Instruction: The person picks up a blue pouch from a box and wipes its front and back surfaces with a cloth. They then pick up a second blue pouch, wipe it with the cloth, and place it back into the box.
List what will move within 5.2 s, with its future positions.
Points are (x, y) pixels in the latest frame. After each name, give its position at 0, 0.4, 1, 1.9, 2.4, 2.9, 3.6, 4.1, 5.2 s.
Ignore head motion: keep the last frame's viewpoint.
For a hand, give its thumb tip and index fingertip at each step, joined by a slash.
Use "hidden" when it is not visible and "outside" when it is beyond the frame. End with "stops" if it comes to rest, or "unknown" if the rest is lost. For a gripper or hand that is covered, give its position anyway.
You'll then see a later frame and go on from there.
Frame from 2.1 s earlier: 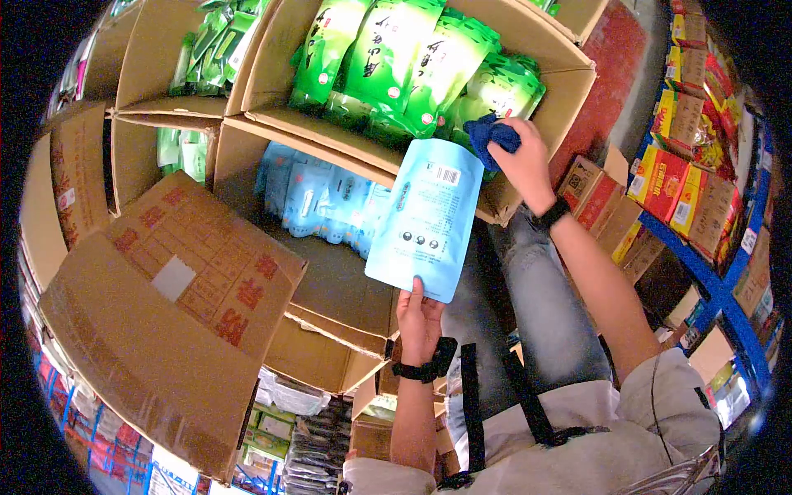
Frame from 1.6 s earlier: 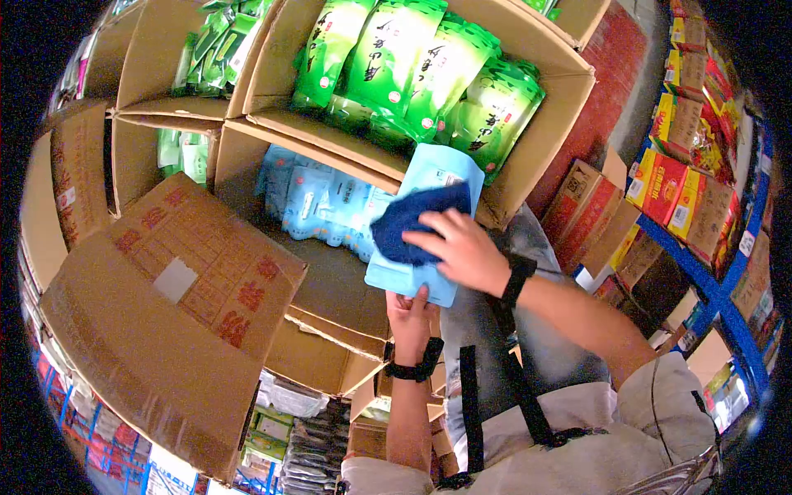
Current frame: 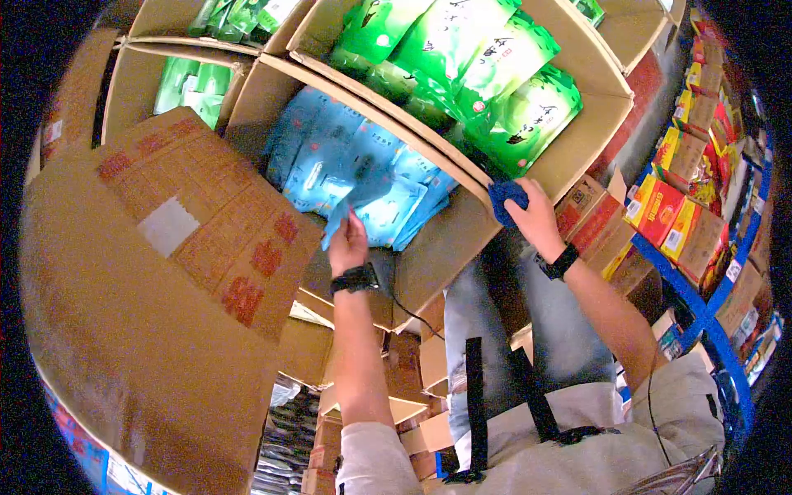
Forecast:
dark blue cloth: (506, 200) (504, 201) (506, 202) outside hidden hidden hidden hidden hidden
light blue pouch: (355, 198) (329, 197) (328, 199) hidden hidden hidden hidden hidden hidden
light blue pouch: hidden (390, 205) (393, 214) (434, 366) outside hidden outside hidden outside
left hand: (346, 220)/(349, 211) (360, 237)/(351, 226) (376, 231)/(358, 224) (431, 464)/(420, 441) outside unknown
right hand: (508, 201)/(517, 182) (503, 208)/(513, 184) (499, 215)/(508, 186) unknown

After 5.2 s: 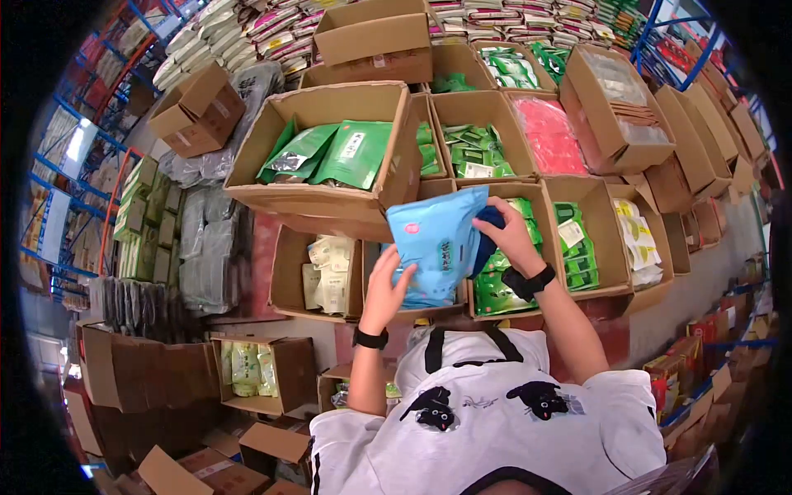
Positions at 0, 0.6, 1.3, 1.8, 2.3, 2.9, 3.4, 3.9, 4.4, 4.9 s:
dark blue cloth: (486, 235) (552, 250) (575, 268) (569, 267) (562, 272) (534, 260) (543, 223) (503, 230) (487, 255) (480, 257)
light blue pouch: (436, 245) (509, 245) (545, 254) (540, 253) (533, 261) (496, 273) (499, 256) (488, 244) (466, 274) (472, 280)
left hand: (416, 269)/(410, 250) (204, 380)/(204, 397) (324, 392)/(377, 381) (305, 437)/(283, 441) (275, 397)/(248, 383) (487, 293)/(488, 263) (473, 259)/(469, 255) (461, 252)/(461, 253) (454, 267)/(450, 263) (459, 269)/(458, 266)
right hand: (475, 223)/(476, 209) (538, 249)/(543, 236) (569, 260)/(576, 253) (562, 261)/(568, 253) (555, 269)/(560, 260) (532, 269)/(528, 259) (532, 227)/(553, 211) (483, 265)/(486, 229) (497, 251)/(496, 222) (496, 263)/(493, 247)

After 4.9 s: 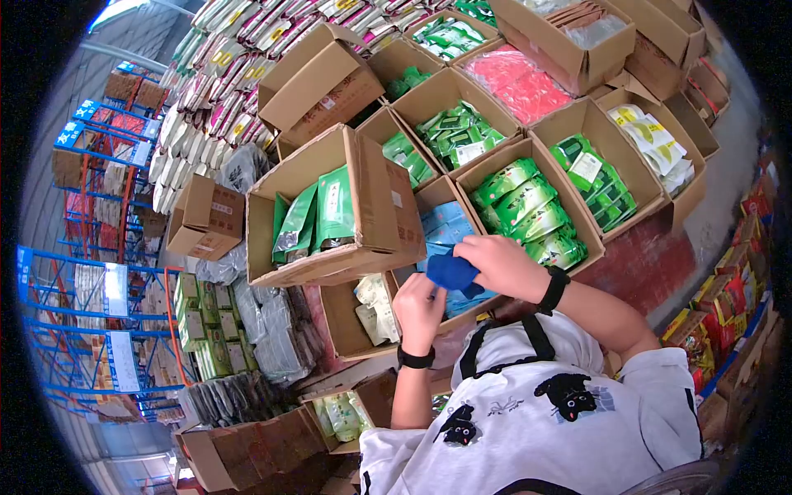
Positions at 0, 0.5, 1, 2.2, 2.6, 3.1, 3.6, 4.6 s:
dark blue cloth: (453, 272) (448, 276) (476, 272) (462, 298) (462, 268) (489, 265) (503, 229) (458, 212)
light blue pouch: (459, 295) (456, 293) (447, 292) (441, 292) (446, 301) (462, 301) (450, 295) (426, 271)
left hand: (443, 289)/(439, 288) (447, 288)/(449, 283) (414, 301)/(418, 295) (427, 278)/(430, 272) (422, 296)/(423, 292) (416, 292)/(414, 290) (353, 296)/(402, 272) (408, 308)/(407, 284)
right hand: (472, 270)/(463, 257) (464, 273)/(454, 265) (491, 273)/(476, 265) (454, 321)/(443, 274) (473, 288)/(456, 264) (494, 272)/(476, 258) (509, 247)/(493, 231) (475, 239)/(460, 219)

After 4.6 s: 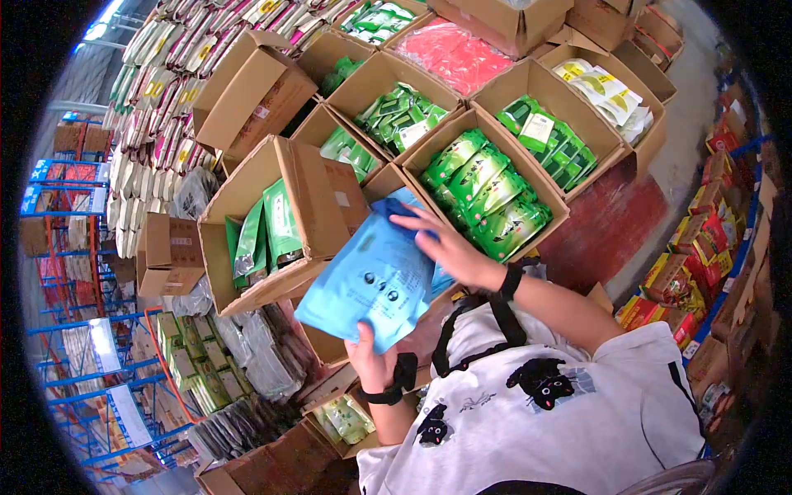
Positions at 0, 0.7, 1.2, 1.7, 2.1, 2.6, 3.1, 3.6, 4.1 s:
dark blue cloth: (394, 213) (462, 230) (437, 228) (363, 288) (354, 266) (356, 255) (430, 216) (437, 211) (406, 277)
light blue pouch: (371, 282) (398, 300) (400, 302) (402, 294) (410, 299) (404, 298) (407, 283) (417, 265) (376, 276)
left hand: (361, 324)/(356, 298) (305, 336)/(350, 301) (355, 289)/(387, 263) (349, 290)/(375, 254) (352, 296)/(376, 261) (360, 301)/(387, 257) (382, 285)/(390, 261) (384, 258)/(353, 236) (356, 284)/(375, 252)
right hand: (417, 238)/(397, 219) (449, 250)/(433, 232) (425, 236)/(407, 226) (402, 300)/(370, 283) (383, 295)/(359, 275) (388, 267)/(364, 251) (428, 196)/(409, 207) (413, 231)/(392, 214) (428, 331)/(398, 318)

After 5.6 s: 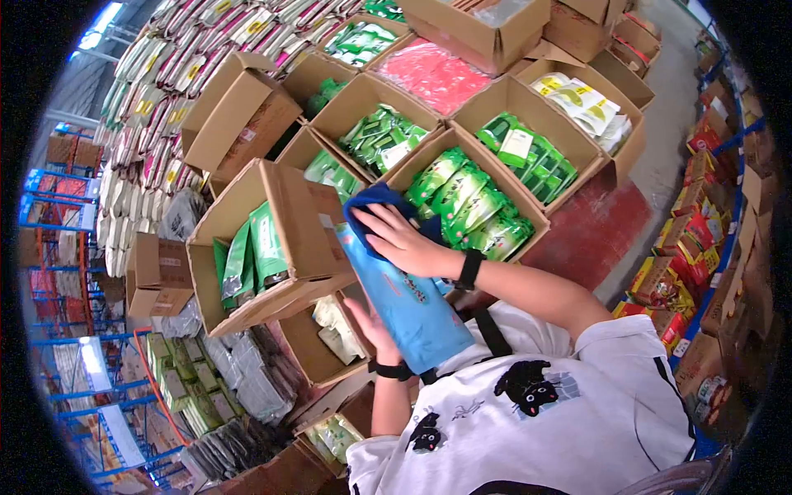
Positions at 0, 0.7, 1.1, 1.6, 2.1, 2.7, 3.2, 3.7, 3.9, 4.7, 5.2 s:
dark blue cloth: (386, 218) (363, 288) (353, 239) (402, 242) (415, 226) (392, 248) (345, 248) (437, 250) (469, 262) (468, 281) (465, 277)
light blue pouch: (406, 297) (394, 300) (387, 302) (370, 294) (381, 271) (375, 277) (398, 318) (356, 311) (357, 301) (401, 288) (410, 278)
right hand: (372, 249)/(354, 221) (365, 338)/(342, 337) (356, 262)/(339, 246) (402, 213)/(373, 223) (391, 257)/(387, 230) (388, 282)/(372, 261) (347, 295)/(331, 269) (449, 236)/(448, 259) (474, 246)/(468, 261) (475, 287)/(486, 280) (469, 281)/(485, 277)

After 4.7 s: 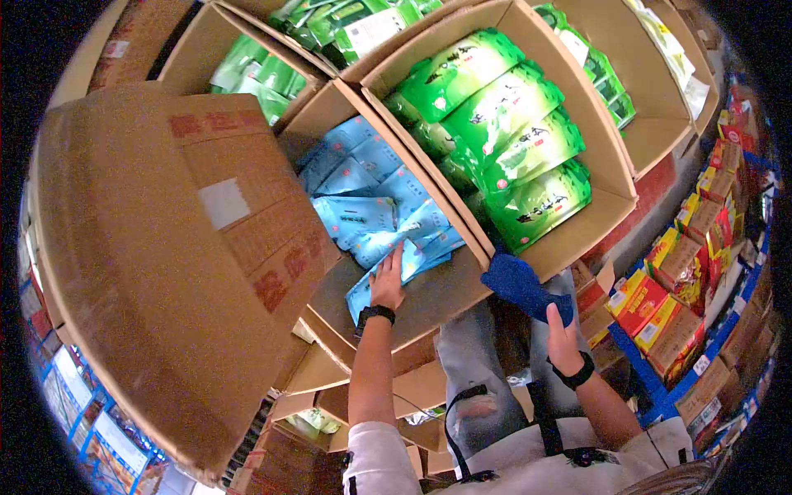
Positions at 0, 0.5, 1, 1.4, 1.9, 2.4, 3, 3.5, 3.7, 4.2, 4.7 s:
dark blue cloth: (526, 288) (514, 271) (501, 284) (500, 282) (561, 382) outside hidden hidden hidden hidden hidden
light blue pouch: (390, 269) (398, 241) (398, 241) (398, 241) hidden hidden hidden hidden hidden hidden hidden
light blue pouch: (348, 177) (348, 177) (356, 170) (368, 213) (406, 388) hidden hidden hidden hidden hidden hidden
left hand: (398, 286)/(402, 245) (401, 234)/(385, 219) (354, 188)/(331, 176) (372, 241)/(368, 233) (398, 354)/(387, 338) outside unknown
right hand: (546, 308)/(555, 287) (531, 290)/(546, 274) (523, 308)/(530, 296) (516, 306)/(518, 295) (570, 409)/(555, 396) outside unknown

